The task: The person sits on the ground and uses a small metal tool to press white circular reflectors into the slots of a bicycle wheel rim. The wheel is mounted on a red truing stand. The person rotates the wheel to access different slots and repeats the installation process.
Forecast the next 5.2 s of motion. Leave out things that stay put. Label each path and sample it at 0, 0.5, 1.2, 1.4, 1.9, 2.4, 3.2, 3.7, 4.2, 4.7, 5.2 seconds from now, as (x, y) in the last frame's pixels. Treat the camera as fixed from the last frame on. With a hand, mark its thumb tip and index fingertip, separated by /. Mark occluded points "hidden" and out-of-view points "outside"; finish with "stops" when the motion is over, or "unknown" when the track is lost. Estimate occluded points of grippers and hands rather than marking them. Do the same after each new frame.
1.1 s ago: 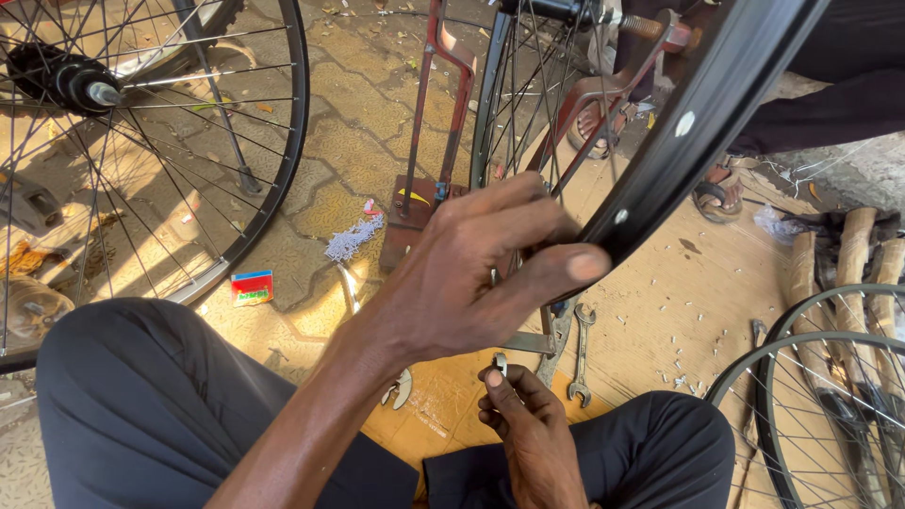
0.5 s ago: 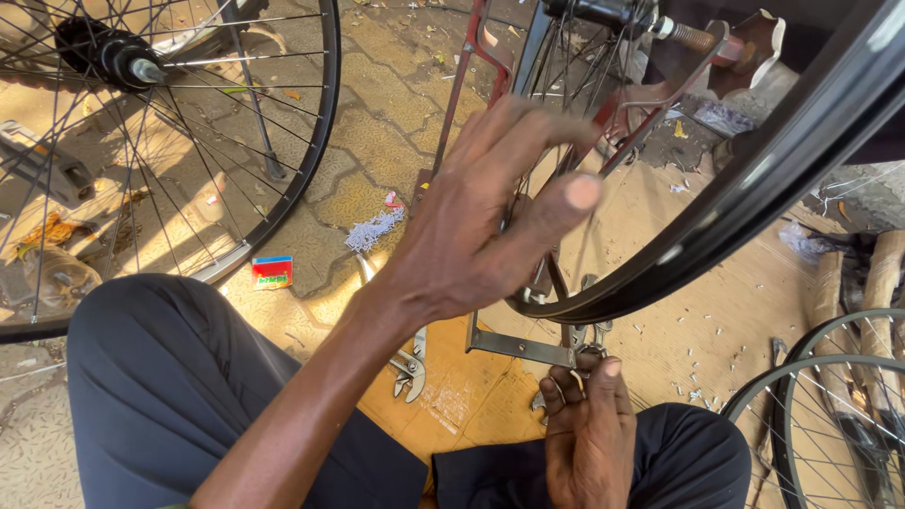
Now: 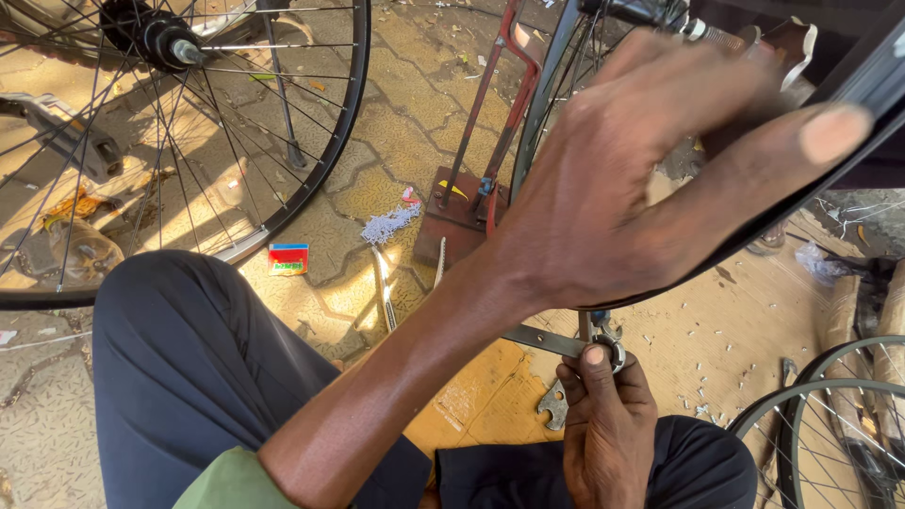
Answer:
black spoked bicycle wheel without tire: (749, 212) (725, 213) (728, 209) (741, 228) (777, 162) (751, 193) (732, 207) (764, 161) (823, 100) (752, 163) (641, 101)
small round metal spoke wrench: (607, 352) (606, 350) (608, 351) (607, 348) (609, 350) (608, 350) (608, 350) (608, 350) (608, 352) (599, 351) (622, 316)
left hand: (795, 151)/(786, 149) (523, 203)/(479, 274) (631, 204)/(622, 160) (769, 185)/(739, 126) (751, 231)/(733, 183) (698, 268)/(606, 245) (614, 302)/(612, 292) (722, 270)/(673, 252) (855, 227)/(773, 168) (611, 311)/(574, 267) (536, 303)/(541, 285)
right hand: (599, 349)/(593, 350) (599, 347)/(591, 348) (598, 347)/(592, 350) (598, 346)/(590, 347) (599, 348)/(593, 351) (600, 347)/(593, 348) (600, 348)/(592, 346) (598, 347)/(591, 347) (596, 348)/(588, 348) (589, 352)/(584, 348) (601, 329)/(611, 317)

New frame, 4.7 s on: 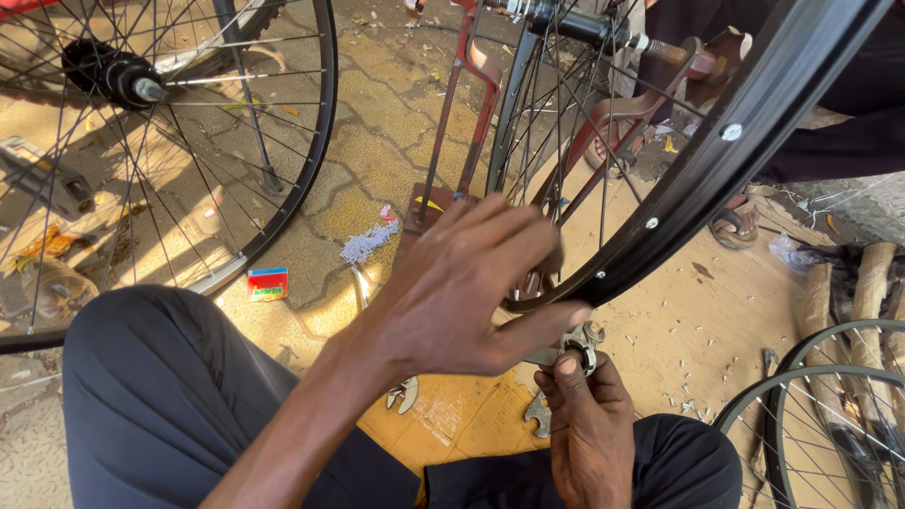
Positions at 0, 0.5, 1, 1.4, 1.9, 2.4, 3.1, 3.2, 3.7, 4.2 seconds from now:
black spoked bicycle wheel without tire: (693, 170) (592, 114) (595, 116) (677, 89) (711, 67) (741, 40) (734, 45) (726, 58) (698, 68) (713, 60)
small round metal spoke wrench: (580, 356) (596, 321) (616, 285) (642, 232) (634, 122) (689, 49) (676, 59) (674, 60) (667, 66) (680, 45)
left hand: (575, 319)/(538, 278) (506, 315)/(511, 298) (519, 319)/(522, 298) (595, 282)/(579, 224) (597, 264)/(608, 158) (639, 216)/(656, 75) (663, 190)/(642, 62) (640, 187)/(600, 68) (599, 255)/(603, 142) (599, 256)/(618, 138)
right hand: (570, 358)/(565, 354) (577, 335)/(587, 322) (593, 304)/(656, 270) (610, 262)/(659, 203) (693, 115)/(636, 88) (655, 44)/(770, 29) (700, 57)/(730, 40) (686, 86)/(753, 39) (698, 49)/(664, 40) (622, 69)/(718, 117)

